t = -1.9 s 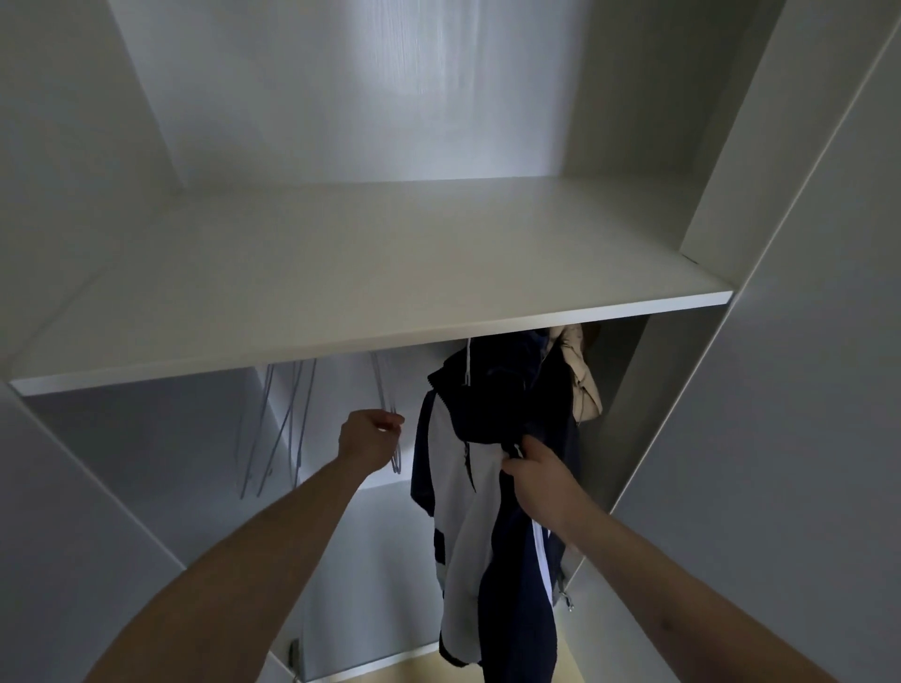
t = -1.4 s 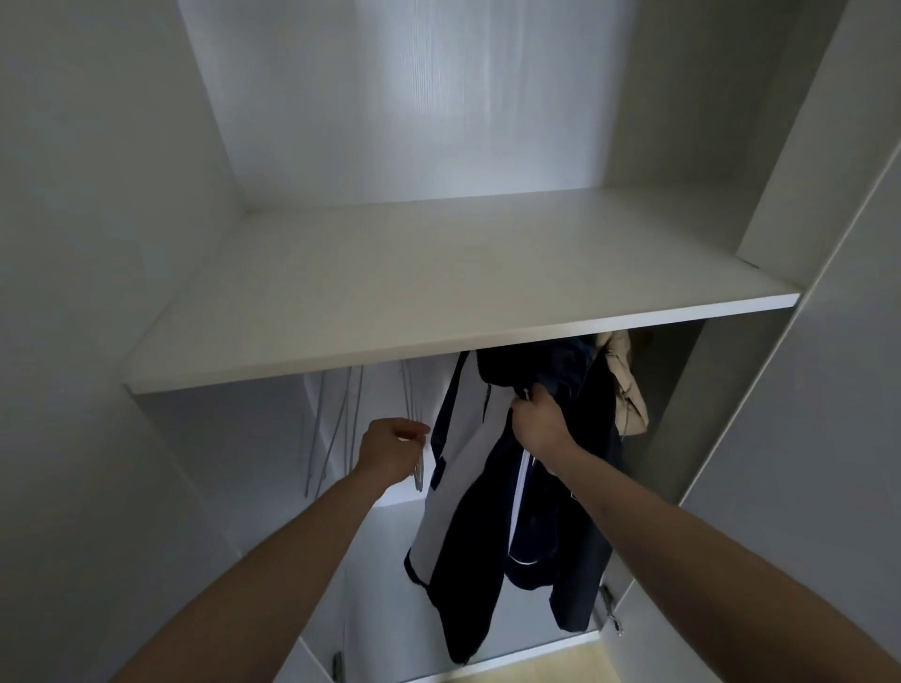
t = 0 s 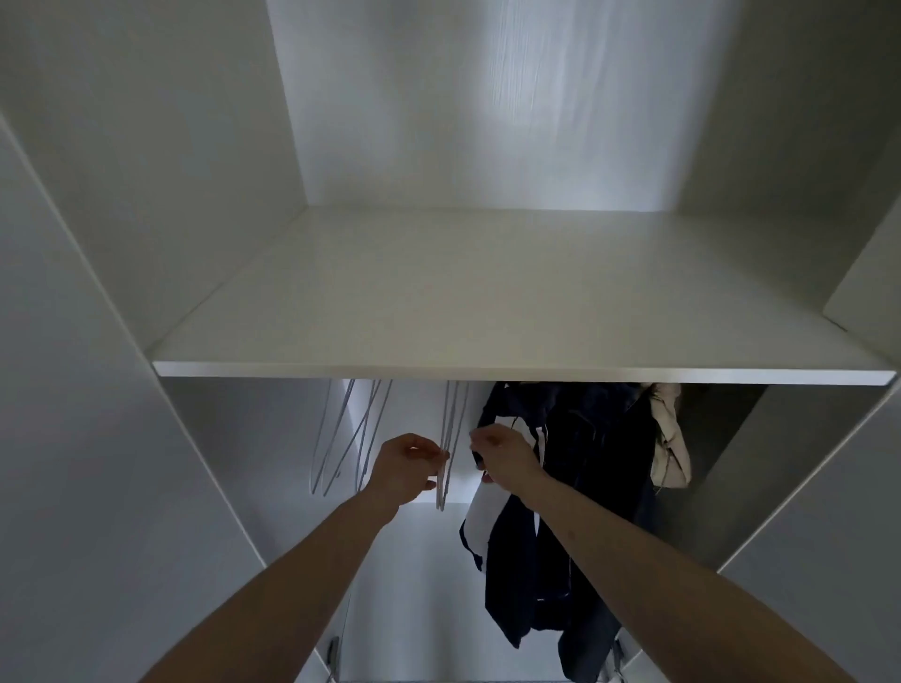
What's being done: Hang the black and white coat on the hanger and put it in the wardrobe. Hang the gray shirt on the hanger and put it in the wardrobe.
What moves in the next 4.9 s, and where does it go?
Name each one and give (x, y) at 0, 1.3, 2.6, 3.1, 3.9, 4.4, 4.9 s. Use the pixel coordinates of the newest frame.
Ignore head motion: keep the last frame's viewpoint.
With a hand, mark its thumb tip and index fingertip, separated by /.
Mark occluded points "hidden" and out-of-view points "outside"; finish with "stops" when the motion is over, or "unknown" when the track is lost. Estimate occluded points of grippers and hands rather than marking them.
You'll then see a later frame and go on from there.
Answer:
white wire hanger: (456, 439) (520, 481) hidden hidden hidden hidden hidden
right hand: (472, 436)/(470, 440) (543, 475)/(526, 487) unknown

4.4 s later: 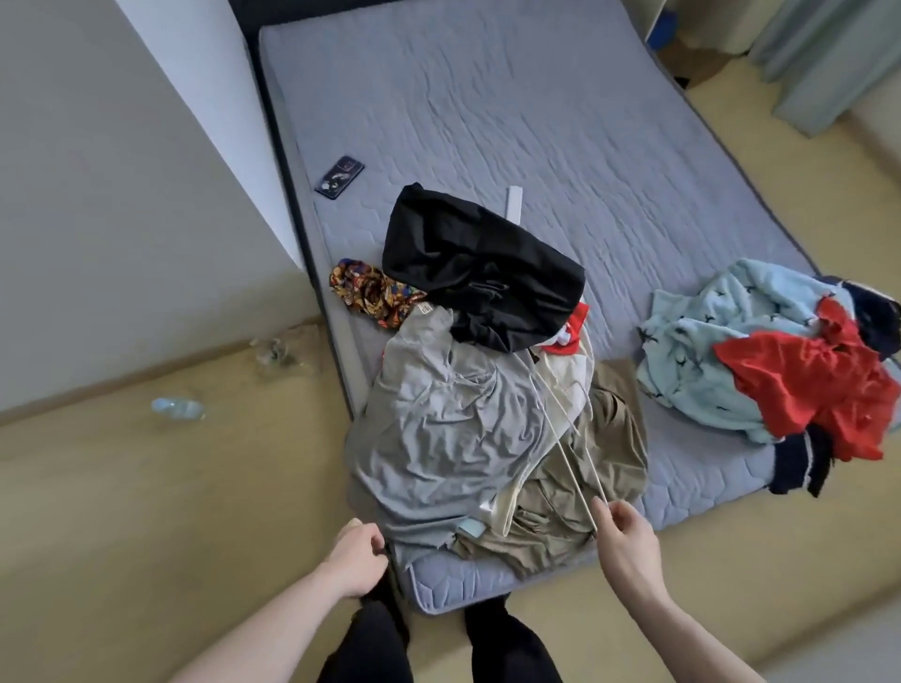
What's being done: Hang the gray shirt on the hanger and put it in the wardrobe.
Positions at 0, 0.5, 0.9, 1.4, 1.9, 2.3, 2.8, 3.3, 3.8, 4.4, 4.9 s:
white wire hanger: (566, 430) (562, 446) (572, 462) (569, 476) stops
gray shirt: (439, 430) (439, 430) (443, 419) (406, 444) (263, 537) (273, 585) (321, 497) (235, 605) (251, 562) (220, 477) (261, 395)
left hand: (380, 552)/(384, 551) (427, 559)/(436, 546) (409, 537)/(408, 523) (348, 490)/(343, 512) outside/(79, 575) outside outside unknown
right hand: (598, 504)/(611, 540) (578, 478)/(580, 497) (563, 495)/(581, 501) (486, 508)/(521, 475) outside (304, 596)/(296, 607) (503, 399)/(476, 407) outside outside unknown

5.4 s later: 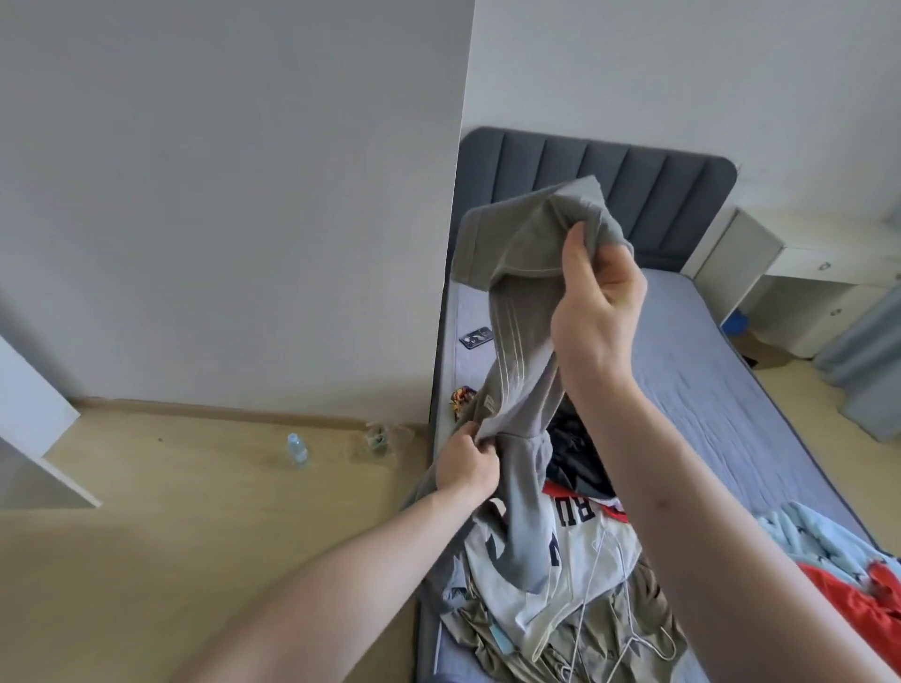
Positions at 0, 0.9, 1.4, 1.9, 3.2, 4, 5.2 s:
white wire hanger: (608, 620) (608, 620) (608, 620) (608, 620) (607, 610) (601, 533) (425, 403)
gray shirt: (521, 373) (514, 523) (484, 547) (509, 556) (535, 555) (543, 582) (356, 619)
left hand: (486, 441)/(490, 430) (462, 486)/(444, 492) (527, 434)/(514, 448) (467, 559)/(466, 547) (486, 517)/(483, 528) (425, 540)/(438, 540) (248, 417)/(244, 471)
right hand: (575, 225)/(550, 244) (567, 413)/(546, 417) (513, 488)/(528, 438) (568, 484)/(551, 477) (590, 648)/(594, 663) (625, 559)/(631, 577) (440, 445)/(462, 442)

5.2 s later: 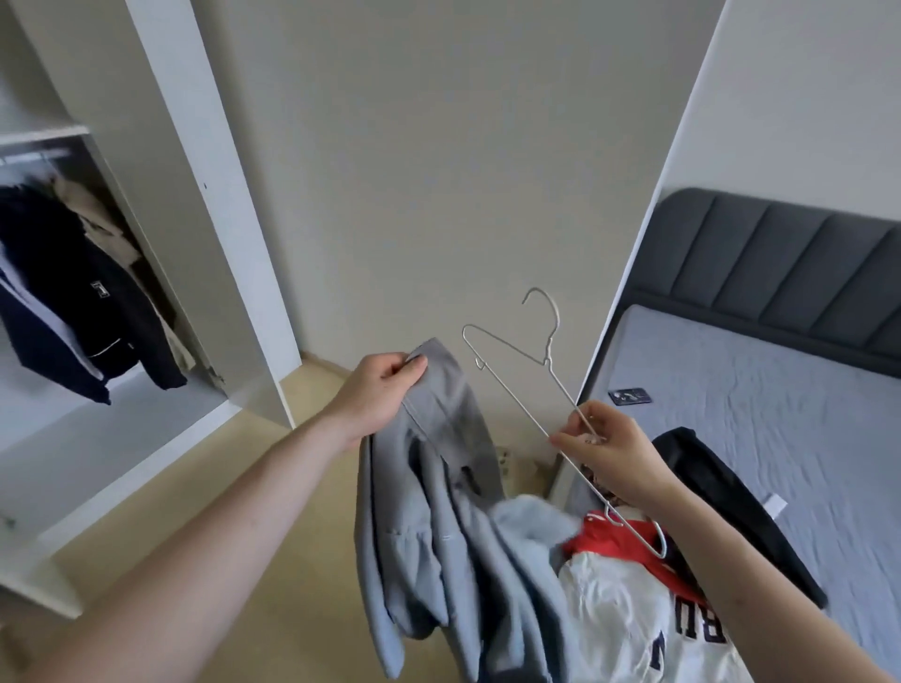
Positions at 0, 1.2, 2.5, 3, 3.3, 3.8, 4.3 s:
white wire hanger: (549, 401) (504, 403) (522, 373) (530, 366) (504, 365) (483, 312) (461, 279)
gray shirt: (450, 528) (361, 411) (468, 407) (426, 416) (419, 419) (394, 415) (363, 422)
left hand: (424, 358)/(411, 394) (386, 219)/(353, 243) (422, 385)/(431, 413) (427, 366)/(441, 367) (471, 286)/(450, 281) (416, 238)/(378, 255) (379, 207)/(345, 231)
right hand: (552, 433)/(571, 437) (561, 407)/(550, 425) (564, 362)/(578, 417) (575, 364)/(595, 420) (552, 363)/(571, 421) (603, 423)/(576, 418) (461, 475)/(431, 437)

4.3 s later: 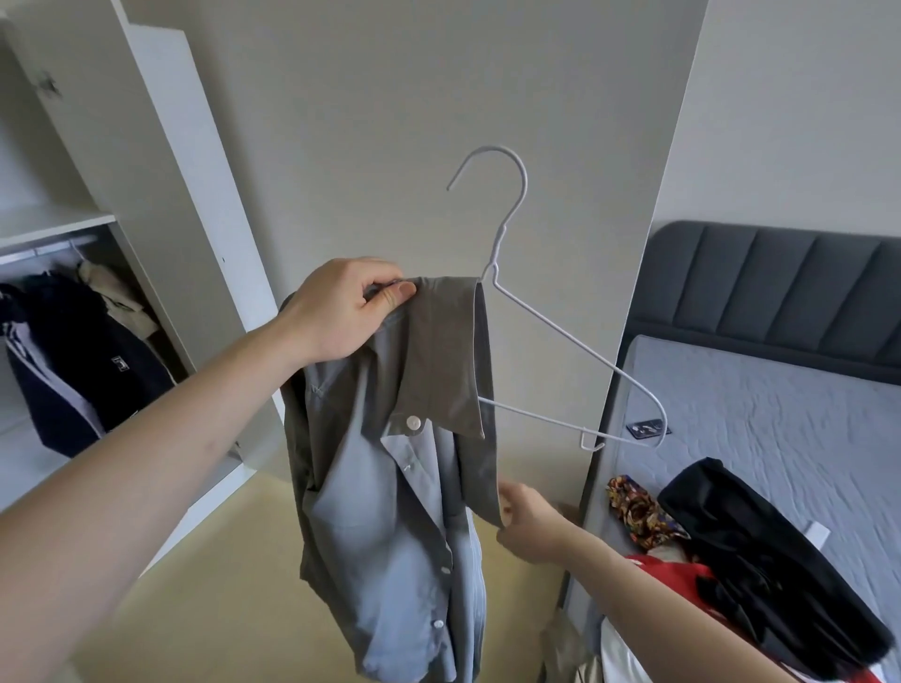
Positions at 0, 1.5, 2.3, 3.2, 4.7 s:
white wire hanger: (493, 345) (356, 268) (186, 278) (53, 277) outside
gray shirt: (401, 486) (429, 449) (219, 409) (92, 370) outside
left hand: (409, 283)/(379, 307) (298, 307)/(293, 345) (106, 298)/(105, 336) (11, 315)/(7, 299) outside
right hand: (499, 532)/(464, 493) (438, 335)/(459, 354) (297, 292)/(276, 253) (135, 316)/(152, 335) outside

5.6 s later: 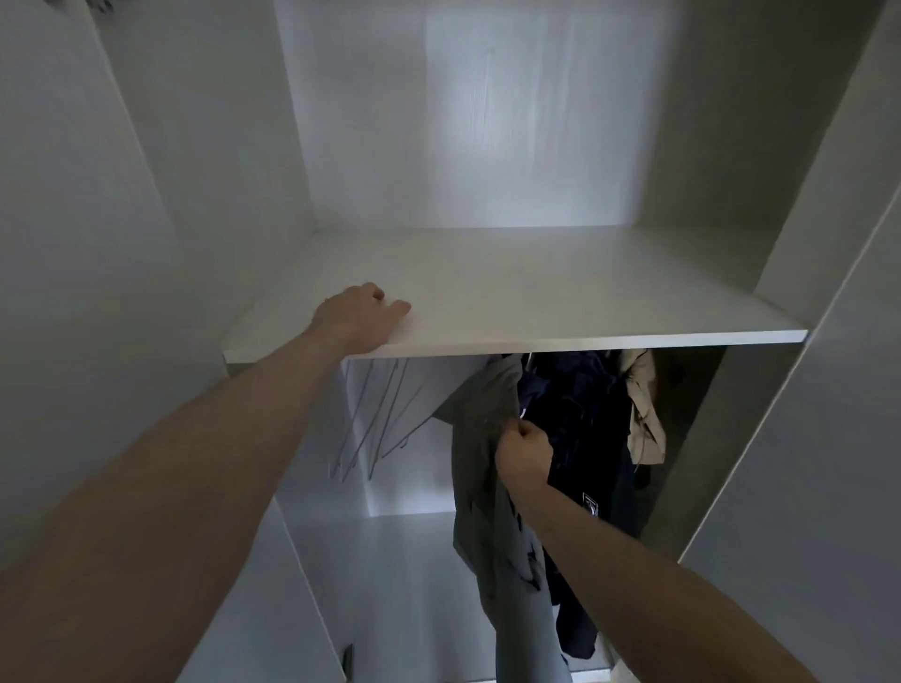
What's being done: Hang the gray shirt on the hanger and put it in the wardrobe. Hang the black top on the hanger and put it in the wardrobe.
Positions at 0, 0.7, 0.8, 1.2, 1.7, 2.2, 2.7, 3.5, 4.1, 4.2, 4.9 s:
white wire hanger: (528, 366) hidden hidden hidden hidden hidden hidden (537, 404) hidden hidden hidden
gray shirt: (496, 514) (486, 498) (489, 499) (499, 505) (499, 505) (499, 505) (499, 505) (499, 505) hidden hidden hidden
white wire hanger: (415, 408) (415, 408) (415, 408) (415, 408) (454, 415) (452, 417) (489, 503) outside hidden hidden hidden
left hand: (405, 302)/(377, 298) (404, 302)/(380, 299) (405, 303)/(381, 301) (406, 303)/(381, 301) (403, 302)/(382, 296) (405, 301)/(383, 296) (407, 309)/(406, 299) outside unknown
right hand: (512, 425)/(502, 439) (524, 396)/(519, 408) (526, 406)/(525, 415) (496, 408)/(502, 390) (450, 423)/(454, 422) (462, 431)/(451, 435) (529, 535)/(520, 557) unknown

